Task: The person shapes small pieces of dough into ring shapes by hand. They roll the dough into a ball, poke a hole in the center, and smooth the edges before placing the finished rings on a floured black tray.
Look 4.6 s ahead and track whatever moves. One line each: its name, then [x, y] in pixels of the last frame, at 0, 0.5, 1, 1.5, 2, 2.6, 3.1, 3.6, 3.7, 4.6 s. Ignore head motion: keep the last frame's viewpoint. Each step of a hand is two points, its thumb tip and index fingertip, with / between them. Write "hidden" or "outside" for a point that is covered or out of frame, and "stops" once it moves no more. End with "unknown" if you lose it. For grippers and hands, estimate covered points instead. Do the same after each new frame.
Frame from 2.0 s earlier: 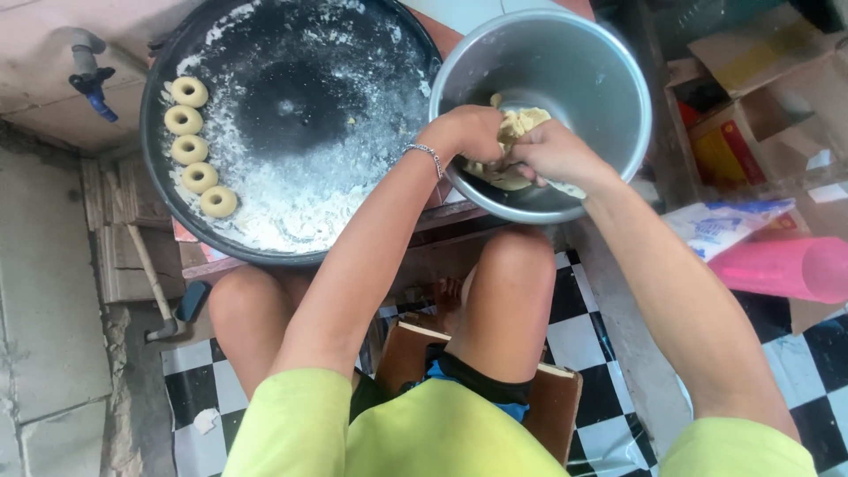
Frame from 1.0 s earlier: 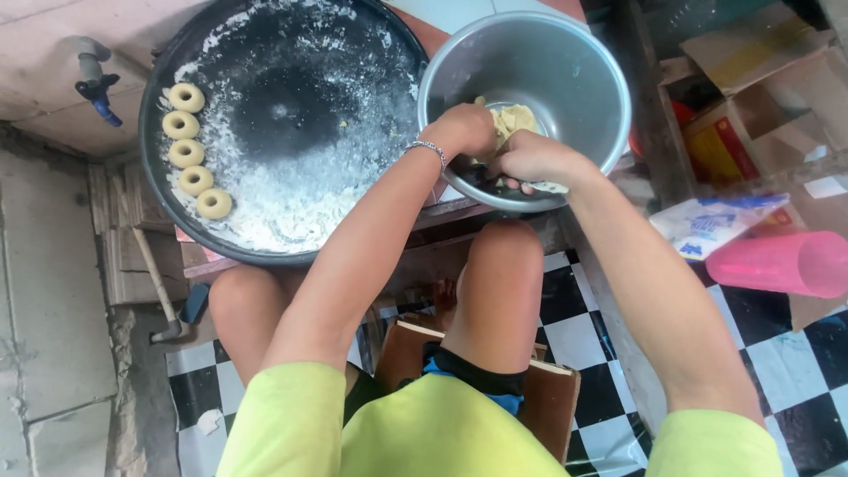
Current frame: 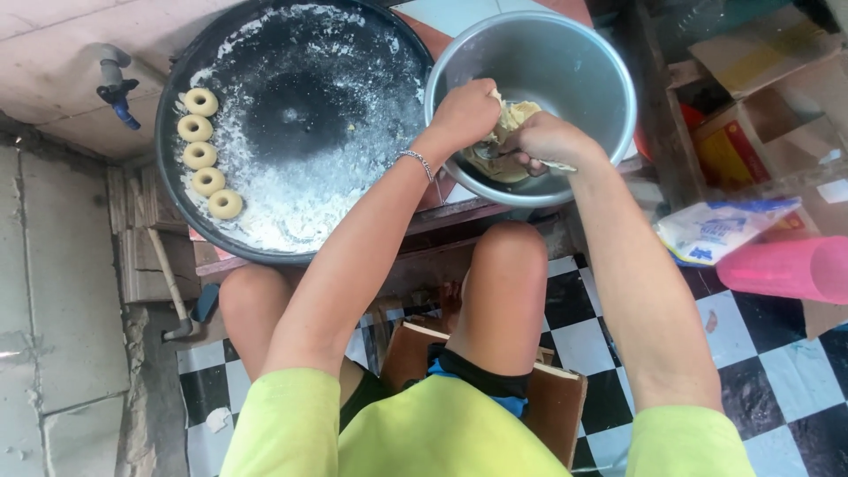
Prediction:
metal spoon: [525, 158] [537, 170] [549, 136] hidden hidden [504, 138] stops
small piece of dough: [497, 101] [507, 98] [498, 73] [449, 86] [365, 124] [269, 161] [298, 167] [313, 184] [318, 180] [303, 182]
left hand: [481, 102]/[484, 111] [496, 111]/[501, 111] [501, 104]/[512, 83] [466, 37]/[472, 47] [346, 76]/[358, 59] [215, 124]/[284, 113] [234, 131]/[279, 101] [237, 125]/[298, 102] [248, 128]/[299, 105] [282, 134]/[286, 123]
right hand: [502, 147]/[511, 148] [529, 157]/[545, 174] [564, 136]/[563, 140] [553, 117]/[554, 122] [403, 97]/[410, 55] [263, 117]/[246, 93] [324, 109]/[288, 104] [352, 116]/[293, 165] [309, 82]/[291, 117] [471, 74]/[478, 73]

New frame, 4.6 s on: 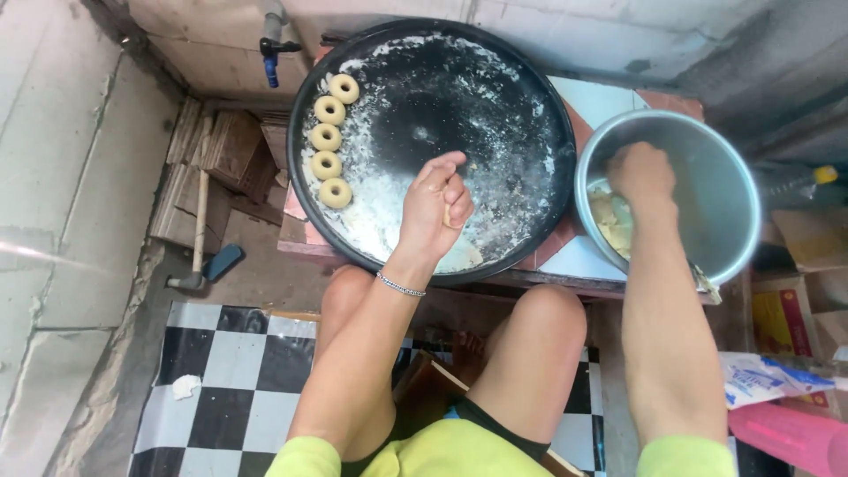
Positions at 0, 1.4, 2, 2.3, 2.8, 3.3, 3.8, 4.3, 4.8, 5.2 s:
small piece of dough: [449, 213] [482, 222] [481, 226] [488, 224] [482, 227] [471, 216] [482, 235] [487, 232] [471, 229] [480, 230]
left hand: [451, 165]/[460, 157] [437, 157]/[501, 152] [425, 172]/[473, 163] [447, 171]/[485, 165] [416, 172]/[465, 168] [437, 174]/[492, 174] [443, 167]/[477, 155] [419, 168]/[471, 167] [427, 168]/[479, 194] [450, 171]/[483, 158]
right hand: [611, 170]/[614, 171] [561, 206]/[483, 197] [542, 218]/[462, 202] [559, 177]/[507, 140] [555, 212]/[471, 212] [517, 174]/[498, 137] [550, 202]/[481, 178] [552, 222]/[468, 215] [521, 247]/[461, 194] [549, 185]/[504, 154]

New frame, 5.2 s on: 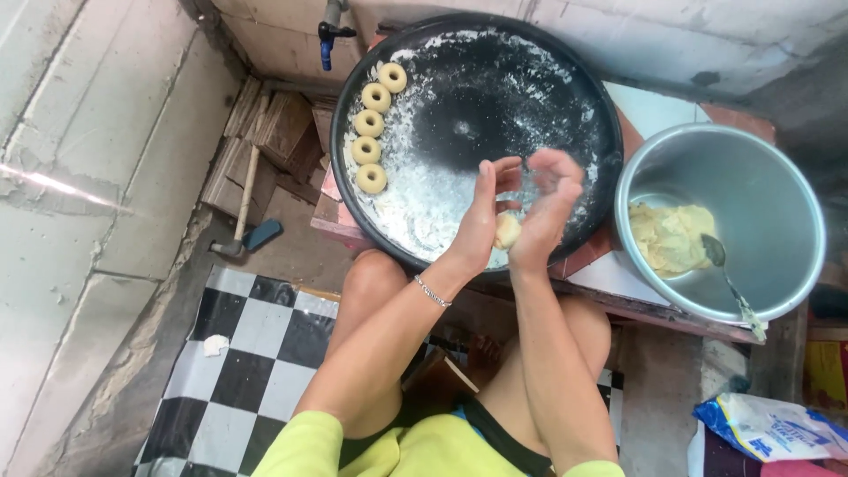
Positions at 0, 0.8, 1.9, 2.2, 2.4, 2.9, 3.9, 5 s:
small piece of dough: [506, 231] [507, 235] [500, 241] [507, 239] [503, 244] [508, 233] [508, 238] [521, 240]
left hand: [483, 169]/[520, 159] [478, 173]/[533, 185] [449, 166]/[510, 168] [481, 171]/[525, 161] [458, 171]/[520, 188] [477, 172]/[524, 161] [484, 173]/[540, 189] [464, 163]/[510, 164]
right hand: [582, 191]/[540, 156] [567, 178]/[553, 153] [563, 228]/[489, 222] [584, 198]/[534, 179] [579, 186]/[543, 164] [589, 213]/[538, 181] [568, 203]/[569, 157] [622, 212]/[528, 208]

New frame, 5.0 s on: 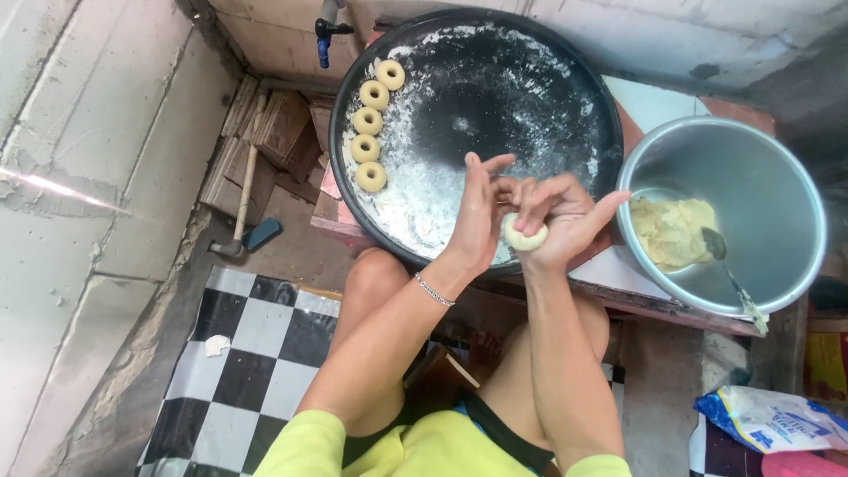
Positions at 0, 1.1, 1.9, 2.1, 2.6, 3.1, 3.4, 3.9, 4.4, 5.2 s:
small piece of dough: [523, 233] [499, 240] [506, 223] [492, 224] [503, 233] [509, 241] [510, 231] [509, 245] [479, 225] [498, 209]
left hand: [466, 155]/[513, 156] [474, 154]/[528, 160] [474, 165]/[513, 151] [451, 155]/[510, 165] [476, 162]/[525, 151] [457, 159]/[518, 161] [501, 173]/[540, 167] [472, 164]/[534, 164] [457, 162]/[511, 189] [445, 149]/[501, 134]
right hand: [626, 204]/[531, 201] [552, 193]/[529, 152] [554, 178]/[562, 138] [536, 197]/[535, 144] [560, 184]/[549, 151] [601, 235]/[510, 228] [562, 183]/[554, 144] [610, 228]/[526, 202] [539, 237]/[474, 175] [580, 233]/[504, 165]

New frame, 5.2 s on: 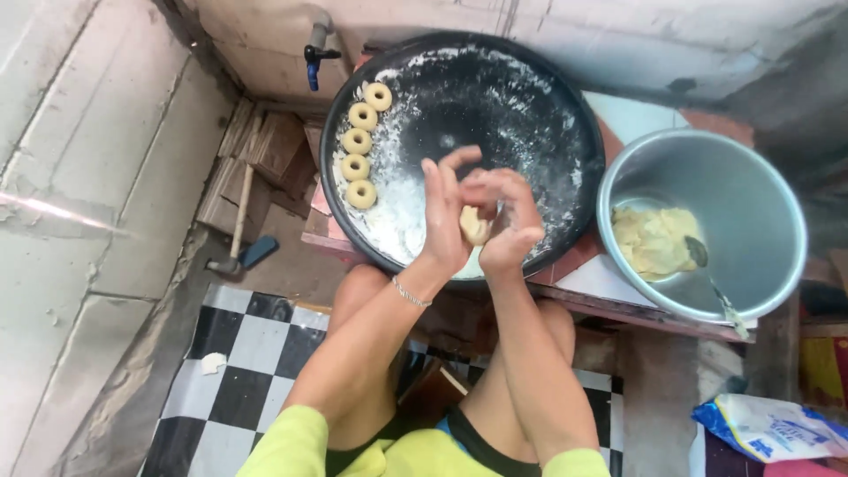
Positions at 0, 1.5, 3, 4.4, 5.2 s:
left hand: [420, 167]/[475, 152] [415, 151]/[475, 150] [426, 148]/[487, 173] [462, 154]/[514, 181] [451, 152]/[509, 185]
right hand: [549, 245]/[476, 182] [539, 206]/[458, 193] [533, 207]/[477, 154] [503, 167]/[503, 143] [566, 194]/[499, 157]

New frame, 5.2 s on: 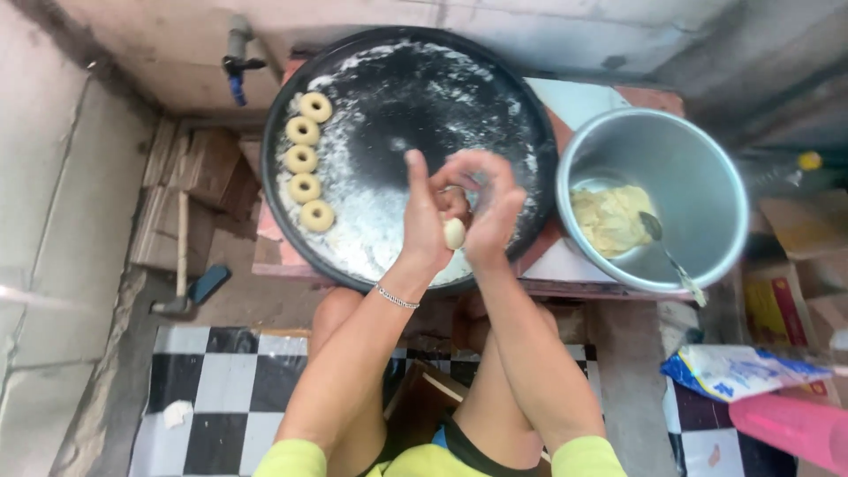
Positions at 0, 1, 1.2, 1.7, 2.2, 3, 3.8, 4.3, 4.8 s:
left hand: [405, 159]/[470, 184] [404, 155]/[463, 154] [409, 156]/[469, 156] [400, 166]/[451, 154] [392, 166]/[450, 174] [385, 162]/[446, 165] [378, 161]/[445, 158] [396, 164]/[463, 184] [407, 164]/[464, 166]
right hand: [532, 194]/[456, 161] [540, 194]/[451, 205] [497, 165]/[470, 143] [545, 177]/[455, 185] [537, 209]/[451, 157] [523, 216]/[458, 152] [487, 195]/[430, 202] [481, 188]/[465, 140] [485, 165]/[474, 140]

